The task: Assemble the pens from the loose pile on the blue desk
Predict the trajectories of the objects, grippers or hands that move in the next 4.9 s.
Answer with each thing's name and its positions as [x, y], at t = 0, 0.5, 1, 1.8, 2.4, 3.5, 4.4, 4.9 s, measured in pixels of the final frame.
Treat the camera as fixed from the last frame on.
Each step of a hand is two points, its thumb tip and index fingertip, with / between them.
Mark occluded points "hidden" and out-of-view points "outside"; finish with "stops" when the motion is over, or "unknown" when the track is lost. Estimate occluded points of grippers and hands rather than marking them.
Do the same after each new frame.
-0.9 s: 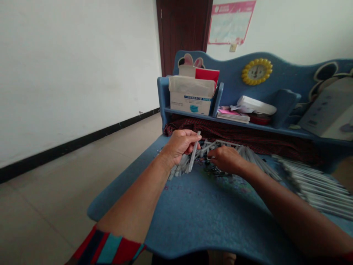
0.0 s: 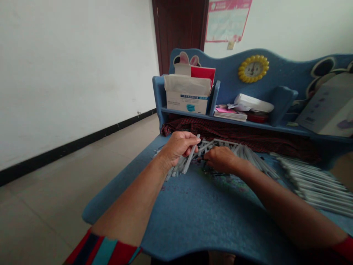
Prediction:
translucent grey pen barrel: [191, 154] [192, 154] [192, 154] [191, 148] [195, 162] [195, 167] [201, 152] [195, 150]
left hand: [200, 141]/[199, 145] [201, 142]/[200, 146] [202, 142]/[199, 146] [195, 136]/[194, 139] [209, 148]/[207, 151] [214, 153]/[211, 156] [209, 141]/[208, 143] [204, 137]/[203, 140]
right hand: [210, 161]/[208, 162] [220, 165]/[216, 167] [218, 167]/[216, 170] [213, 160]/[214, 165] [227, 139]/[219, 141] [220, 143]/[215, 145] [223, 140]/[215, 139] [211, 157]/[209, 160]

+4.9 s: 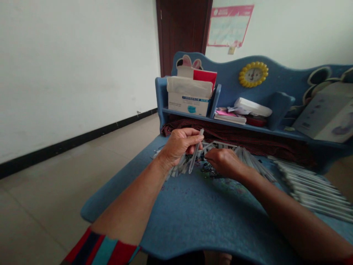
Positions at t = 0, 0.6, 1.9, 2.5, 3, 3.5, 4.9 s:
translucent grey pen barrel: [196, 151] [196, 153] [200, 162] [198, 165] [199, 167] [198, 166] [197, 165]
small pen tip: hidden hidden [213, 141] [213, 145] [214, 151] stops
left hand: [205, 138]/[203, 141] [207, 142]/[205, 144] [212, 151]/[212, 151] [213, 155]/[212, 156] [215, 162]/[213, 163] [215, 160]/[212, 161] [213, 160]/[211, 160]
right hand: [210, 158]/[209, 162] [207, 161]/[204, 164] [215, 140]/[212, 140] [216, 148]/[212, 146] [215, 150]/[223, 162] [214, 148]/[222, 161] [211, 148]/[216, 157]

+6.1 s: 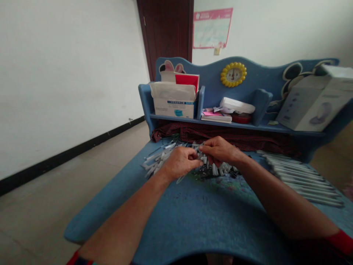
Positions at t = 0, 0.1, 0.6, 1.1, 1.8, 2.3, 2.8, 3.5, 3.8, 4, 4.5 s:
translucent grey pen barrel: [189, 167] [189, 167] [173, 146] [175, 148] [176, 148] [176, 148] [174, 143] [171, 140] [176, 143] [177, 143] [184, 147]
small pen tip: [200, 149] [200, 149] [175, 129] [175, 129] [177, 130] [177, 131] [169, 126] [163, 124] [167, 125] [166, 127] [173, 132]
left hand: [202, 163]/[197, 164] [202, 164]/[198, 165] [181, 139]/[177, 143] [181, 139]/[177, 144] [182, 140]/[178, 145] [182, 141]/[179, 145] [176, 136]/[176, 142] [173, 133]/[173, 139] [178, 135]/[176, 140] [179, 137]/[177, 139] [187, 143]/[184, 145]
right hand: [199, 149]/[207, 158] [199, 149]/[207, 158] [188, 169]/[188, 173] [174, 182]/[180, 176] [173, 180]/[178, 173] [188, 179]/[186, 173] [183, 169]/[187, 170] [181, 166]/[185, 166] [181, 162]/[186, 163] [184, 161]/[189, 162] [193, 164]/[194, 167]

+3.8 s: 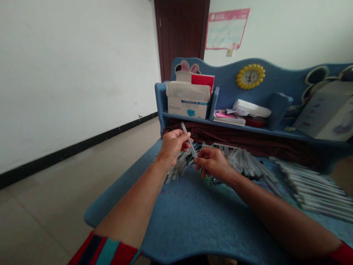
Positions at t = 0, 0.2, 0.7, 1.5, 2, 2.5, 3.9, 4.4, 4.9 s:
translucent grey pen barrel: [189, 141] [191, 141] [198, 146] [199, 145] [203, 150] [218, 182] hidden hidden hidden
small pen tip: [182, 123] [181, 124] [187, 130] [191, 127] [196, 129] hidden hidden hidden hidden
left hand: [192, 134]/[190, 138] [193, 135]/[191, 137] [200, 142]/[198, 143] [203, 141]/[200, 143] [206, 142]/[201, 148] [226, 159]/[216, 165] [198, 142]/[193, 147] [185, 150]/[182, 153] [186, 154]/[184, 157]
right hand: [193, 160]/[198, 161] [197, 159]/[201, 161] [205, 163]/[206, 166] [204, 163]/[207, 167] [207, 158]/[206, 158] [222, 175]/[220, 177] [307, 178]/[306, 178] [232, 185]/[232, 185] [216, 187]/[217, 186]

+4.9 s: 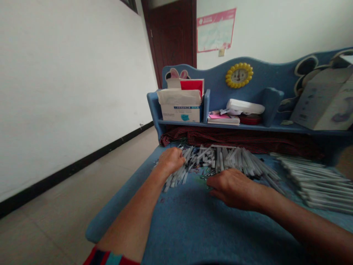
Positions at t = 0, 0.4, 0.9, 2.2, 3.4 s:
left hand: [184, 160]/[182, 163] [182, 161]/[182, 165] [193, 151]/[191, 153] [197, 153]/[195, 152] [200, 154]/[198, 156]
right hand: [214, 192]/[216, 190] [218, 182]/[220, 181] [226, 173]/[224, 173] [236, 184]/[232, 183] [227, 178]/[223, 175]

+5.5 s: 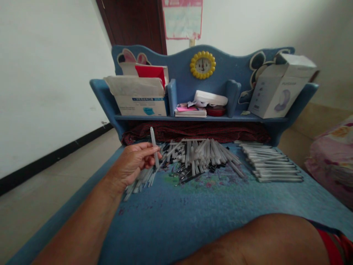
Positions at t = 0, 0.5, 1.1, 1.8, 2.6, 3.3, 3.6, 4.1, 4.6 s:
thin pen ink refill: hidden hidden hidden hidden hidden [187, 147] [192, 149] [188, 178] [189, 187]

